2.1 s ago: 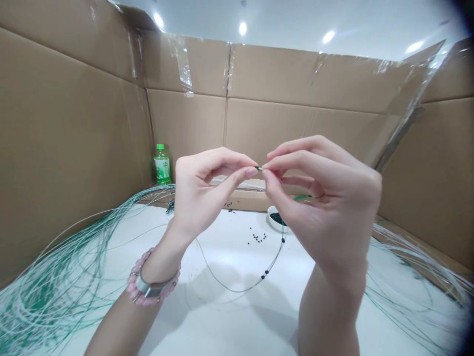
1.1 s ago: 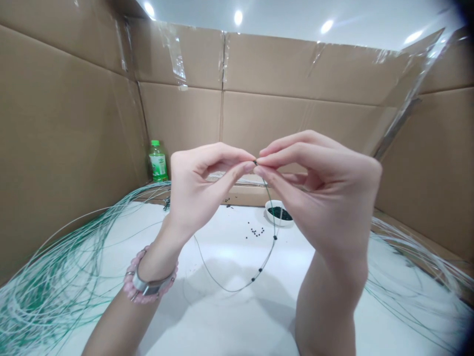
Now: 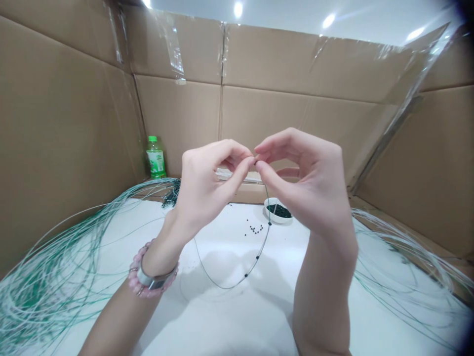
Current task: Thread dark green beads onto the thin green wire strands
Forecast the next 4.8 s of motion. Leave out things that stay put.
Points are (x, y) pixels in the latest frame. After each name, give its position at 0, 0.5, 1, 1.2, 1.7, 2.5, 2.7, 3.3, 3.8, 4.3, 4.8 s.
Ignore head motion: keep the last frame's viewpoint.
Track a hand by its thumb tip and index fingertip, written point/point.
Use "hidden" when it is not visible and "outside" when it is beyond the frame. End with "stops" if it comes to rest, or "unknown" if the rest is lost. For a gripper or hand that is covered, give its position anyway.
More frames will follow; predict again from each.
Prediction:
thin green beaded wire strand: (241, 282) (244, 275) (251, 272) (253, 269) (254, 272) (226, 291) (224, 294) (220, 297) (224, 292) (232, 283) (227, 292)
left hand: (257, 161)/(254, 167) (254, 163)/(252, 171) (250, 190)/(247, 199) (241, 229)/(242, 227) (242, 233)/(245, 238) (237, 143)/(240, 143) (237, 143)/(242, 142) (241, 142)/(245, 142) (241, 146)/(246, 146) (244, 145)/(246, 154) (245, 143)/(247, 146)
right hand: (260, 163)/(256, 159) (264, 194)/(258, 178) (267, 169)/(264, 177) (268, 163)/(267, 172) (267, 162)/(264, 171) (250, 156)/(247, 150) (251, 158)/(245, 153) (250, 158)/(246, 152) (250, 156)/(245, 153) (252, 147)/(250, 156) (242, 147)/(248, 153)

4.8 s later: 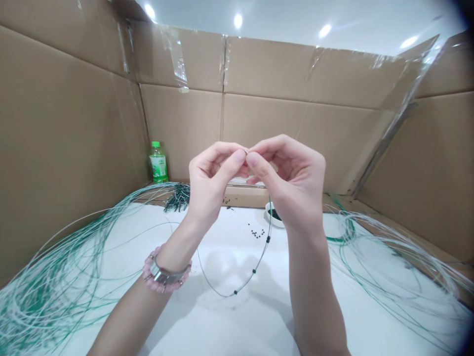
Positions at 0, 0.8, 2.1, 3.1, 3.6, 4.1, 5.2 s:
thin green beaded wire strand: (231, 295) (235, 288) (231, 291) (247, 280) (271, 270) (250, 301) (229, 315)
dark green bead: (246, 153) (246, 152) hidden (281, 203) (292, 201) hidden hidden
left hand: (247, 151)/(249, 154) (246, 153)/(248, 154) (249, 158)/(253, 161) (250, 218)/(250, 216) (257, 217)/(254, 215) (252, 152)/(250, 151) (252, 156)/(257, 155)
right hand: (245, 155)/(249, 161) (257, 152)/(256, 157) (255, 163)/(250, 167) (267, 163)/(267, 172) (273, 164)/(271, 175) (276, 160)/(274, 167) (262, 175)/(260, 177)

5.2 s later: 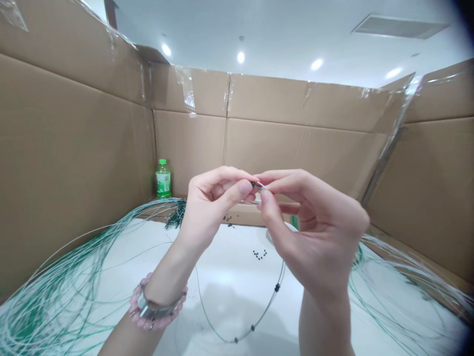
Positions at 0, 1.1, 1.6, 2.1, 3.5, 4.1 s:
thin green beaded wire strand: (231, 342) (238, 336) (234, 339) (238, 329) (232, 333) (234, 329)
left hand: (252, 183)/(257, 182) (256, 187)/(262, 186) (257, 189)/(265, 190) (258, 187)/(263, 186) (250, 184)/(255, 181) (251, 185)/(254, 181)
right hand: (262, 200)/(260, 203) (261, 200)/(259, 201) (263, 197)/(260, 199) (261, 195)/(257, 195) (267, 189)/(259, 196) (268, 189)/(258, 194)

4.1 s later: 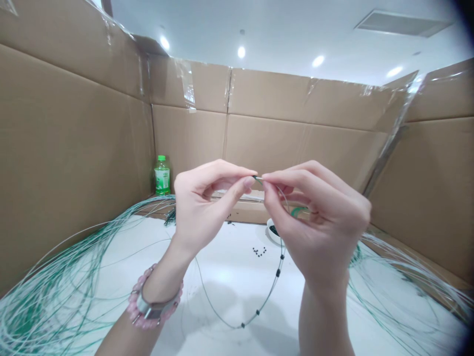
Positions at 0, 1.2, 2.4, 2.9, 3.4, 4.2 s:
thin green beaded wire strand: (238, 327) (239, 318) (238, 317) (240, 315) (250, 313) (252, 306)
dark green bead: hidden hidden (265, 271) (266, 269) (276, 262) (280, 260)
dark green bead: (282, 257) (267, 247) (269, 251) (269, 249) (278, 250) (284, 244)
dark green bead: (255, 177) hidden (268, 247) (270, 246) (277, 247) (285, 241)
left hand: (254, 181)/(258, 177) (251, 178)/(252, 186) (259, 180)/(259, 186) (254, 180)/(258, 185) unknown
right hand: (271, 185)/(262, 190) (265, 221)/(259, 221) (259, 186)/(255, 194) (260, 186)/(254, 190) (266, 184)/(263, 187) (268, 177)/(267, 184)

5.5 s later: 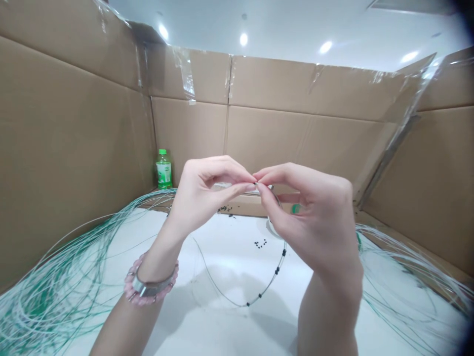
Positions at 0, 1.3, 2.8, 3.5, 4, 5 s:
thin green beaded wire strand: (242, 306) (235, 307) (230, 318) (241, 304) (238, 308) (240, 299)
dark green bead: (278, 268) (269, 265) (267, 278) (272, 266) (269, 271) (266, 258)
dark green bead: (284, 254) (275, 246) (277, 256) (279, 249) (276, 252) (271, 239)
dark green bead: (284, 251) (276, 243) (278, 253) (279, 245) (277, 249) (271, 236)
left hand: (258, 190)/(260, 185) (258, 179)/(259, 177) (255, 181)/(261, 182) (252, 180)/(256, 183) (255, 181)/(259, 184) (249, 175)/(248, 180)
right hand: (265, 189)/(254, 191) (267, 184)/(261, 185) (272, 183)/(265, 189) (269, 183)/(266, 181) (268, 183)/(263, 182) (269, 205)/(268, 206)

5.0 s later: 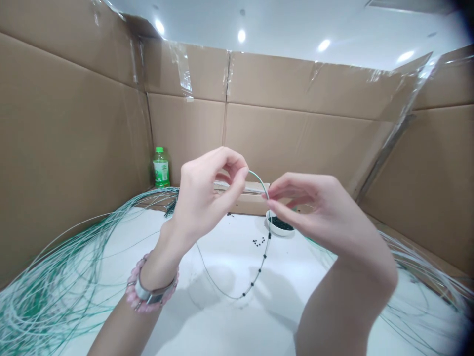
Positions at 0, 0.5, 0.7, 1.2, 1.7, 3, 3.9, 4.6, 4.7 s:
thin green beaded wire strand: (238, 298) (241, 303) (237, 310) (235, 309) (239, 297) (257, 295) (270, 306) (251, 320) (245, 325)
dark green bead: (265, 256) (269, 265) (267, 270) (264, 269) (267, 258) (284, 259) (297, 262) (283, 279) (280, 284)
dark green bead: (270, 237) (275, 247) (273, 250) (270, 249) (273, 240) (290, 242) (302, 243) (291, 260) (289, 264)
dark green bead: (270, 234) (275, 243) (273, 247) (270, 246) (274, 237) (291, 239) (303, 241) (291, 257) (290, 260)
dark green bead: hidden (275, 211) (274, 214) (271, 212) (274, 205) (291, 237) (303, 238) (292, 254) (290, 257)
left hand: (248, 173)/(247, 178) (253, 171)/(252, 179) (253, 172)/(249, 179) (257, 175)/(254, 179) (256, 168)/(255, 175) (263, 234)/(261, 237) unknown
right hand: (268, 203)/(267, 204) (263, 184)/(260, 190) (261, 186)/(258, 192) (259, 184)/(257, 189) (260, 175)/(259, 180) (274, 172)/(274, 182) (288, 170)/(286, 180) (271, 186)/(270, 192) (269, 187)/(269, 194)

